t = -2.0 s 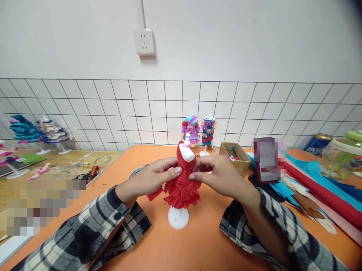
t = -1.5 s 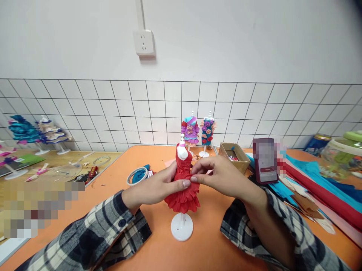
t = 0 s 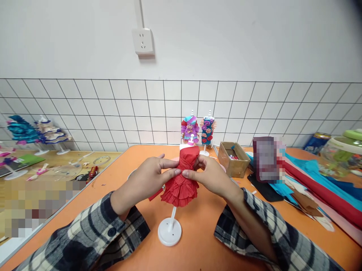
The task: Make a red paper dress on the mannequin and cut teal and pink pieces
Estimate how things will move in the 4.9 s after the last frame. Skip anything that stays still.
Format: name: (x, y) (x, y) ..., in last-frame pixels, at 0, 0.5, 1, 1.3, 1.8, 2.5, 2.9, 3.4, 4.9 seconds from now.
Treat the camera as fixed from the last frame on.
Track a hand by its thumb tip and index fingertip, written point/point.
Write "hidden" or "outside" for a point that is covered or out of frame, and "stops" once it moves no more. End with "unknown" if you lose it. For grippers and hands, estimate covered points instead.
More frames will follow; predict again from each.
white mannequin with red paper dress: (182, 184) (182, 182) (178, 178) (181, 187) (184, 195) (179, 201) stops
short white tape strip: hidden hidden hidden hidden (249, 193) (249, 193) (241, 197) (244, 197) hidden
left hand: (181, 171)/(190, 169) (179, 171)/(179, 165) (179, 168)/(178, 163) (184, 180)/(182, 172) (187, 186)/(184, 185) (171, 177)/(172, 176) (159, 191)/(164, 190) (160, 192)/(165, 191) (172, 210)/(176, 201)
right hand: (182, 173)/(184, 167) (182, 172)/(187, 166) (188, 168)/(190, 167) (184, 173)/(191, 176) (185, 179)/(195, 185) (205, 171)/(210, 181) (236, 179)/(242, 188) (252, 194)/(248, 194) (211, 216)/(208, 217)

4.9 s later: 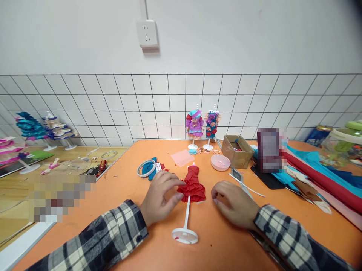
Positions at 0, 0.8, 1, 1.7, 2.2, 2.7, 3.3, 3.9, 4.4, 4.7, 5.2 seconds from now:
short white tape strip: hidden (198, 213) (199, 216) (210, 233) (221, 167) (214, 175) (245, 163) (242, 169) (239, 175) (242, 178) (250, 190)
left hand: (184, 195)/(187, 188) (197, 213)/(198, 223) (202, 217)/(201, 230) (207, 245)/(206, 256) (199, 244)/(196, 186) (208, 241)/(207, 196) (206, 244)/(205, 200) (204, 237)/(207, 205) (204, 237)/(208, 206) (204, 239)/(209, 208) (192, 196)/(196, 212)
right hand: (218, 200)/(216, 201) (204, 214)/(200, 220) (209, 216)/(202, 221) (210, 232)/(202, 238) (209, 222)/(215, 175) (207, 201)/(215, 174) (245, 179)/(245, 163) (245, 183)/(245, 165) (243, 185)/(242, 175) (241, 182)/(245, 164) (209, 206)/(193, 195)

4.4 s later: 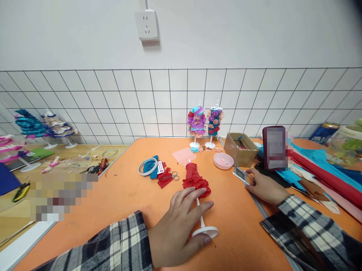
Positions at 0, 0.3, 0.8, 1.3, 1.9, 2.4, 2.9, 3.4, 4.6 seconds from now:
short white tape strip: (242, 173) (246, 177) (257, 190) stops
left hand: (209, 239)/(212, 206) (208, 240)/(213, 209) (195, 197)/(199, 213) (194, 197)/(195, 214) (194, 198)/(198, 214) (195, 198)/(195, 214) (195, 199)/(189, 213) (193, 200)/(192, 214) (188, 193)/(186, 205)
right hand: (246, 184)/(245, 173) (245, 181)/(249, 163) (213, 206)/(196, 196) (210, 210)/(196, 197) (209, 215)/(193, 197) (209, 222)/(194, 196) (204, 221)/(194, 197) (203, 223)/(194, 195) (216, 195)/(214, 200)

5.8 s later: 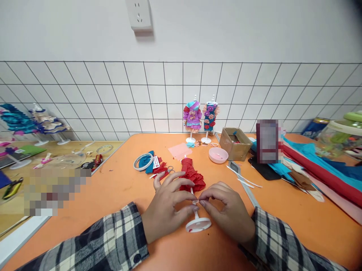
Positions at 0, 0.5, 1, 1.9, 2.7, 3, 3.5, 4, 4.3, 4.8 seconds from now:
white mannequin with red paper dress: (192, 178) (192, 178) (190, 176) (195, 171) (191, 170) stops
left hand: (196, 205)/(198, 201) (187, 194)/(190, 205) (178, 162)/(187, 160) (187, 183)/(186, 173) (183, 180)/(186, 178) (184, 178)/(188, 180) (182, 179)/(187, 181) (182, 180)/(186, 180) (186, 179)/(185, 181) (185, 175)/(186, 171)
right hand: (201, 200)/(200, 203) (208, 191)/(204, 192) (203, 154)/(201, 144) (226, 154)/(223, 152) (193, 177)/(194, 178) (192, 177)/(194, 179) (196, 174)/(192, 175) (189, 180)/(193, 178) (192, 175)/(194, 176) (193, 173)/(193, 173)

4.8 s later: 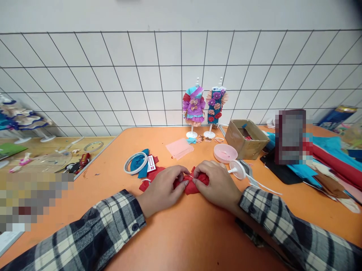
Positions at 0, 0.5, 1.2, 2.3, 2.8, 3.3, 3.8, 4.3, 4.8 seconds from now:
left hand: (186, 182)/(188, 176) (187, 186)/(187, 167) (186, 191)/(191, 193) (185, 193)/(188, 196) (185, 197)/(189, 198) (186, 192)/(191, 191) (187, 192)/(190, 192) (189, 189)/(190, 191) (186, 188)/(193, 184)
right hand: (196, 179)/(197, 179) (199, 171)/(199, 172) (195, 183)/(194, 186) (198, 186)/(197, 188) (198, 186)/(196, 187) (200, 184)/(198, 185) (210, 179)/(199, 176) (192, 194)/(195, 185) (194, 186)/(195, 185)

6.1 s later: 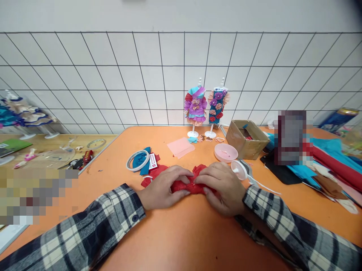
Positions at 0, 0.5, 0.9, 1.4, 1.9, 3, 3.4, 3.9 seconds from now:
left hand: (189, 191)/(193, 178) (186, 193)/(197, 194) (190, 207)/(200, 210) (186, 208)/(192, 191) (187, 201)/(191, 184) (192, 215)/(191, 209) (190, 209)/(190, 212) (189, 210)/(188, 211)
right hand: (204, 190)/(194, 184) (202, 186)/(196, 185) (201, 185)/(195, 184) (201, 185)/(197, 185) (207, 185)/(198, 182) (203, 215)/(197, 205) (198, 210)/(200, 209) (196, 212)/(196, 212)

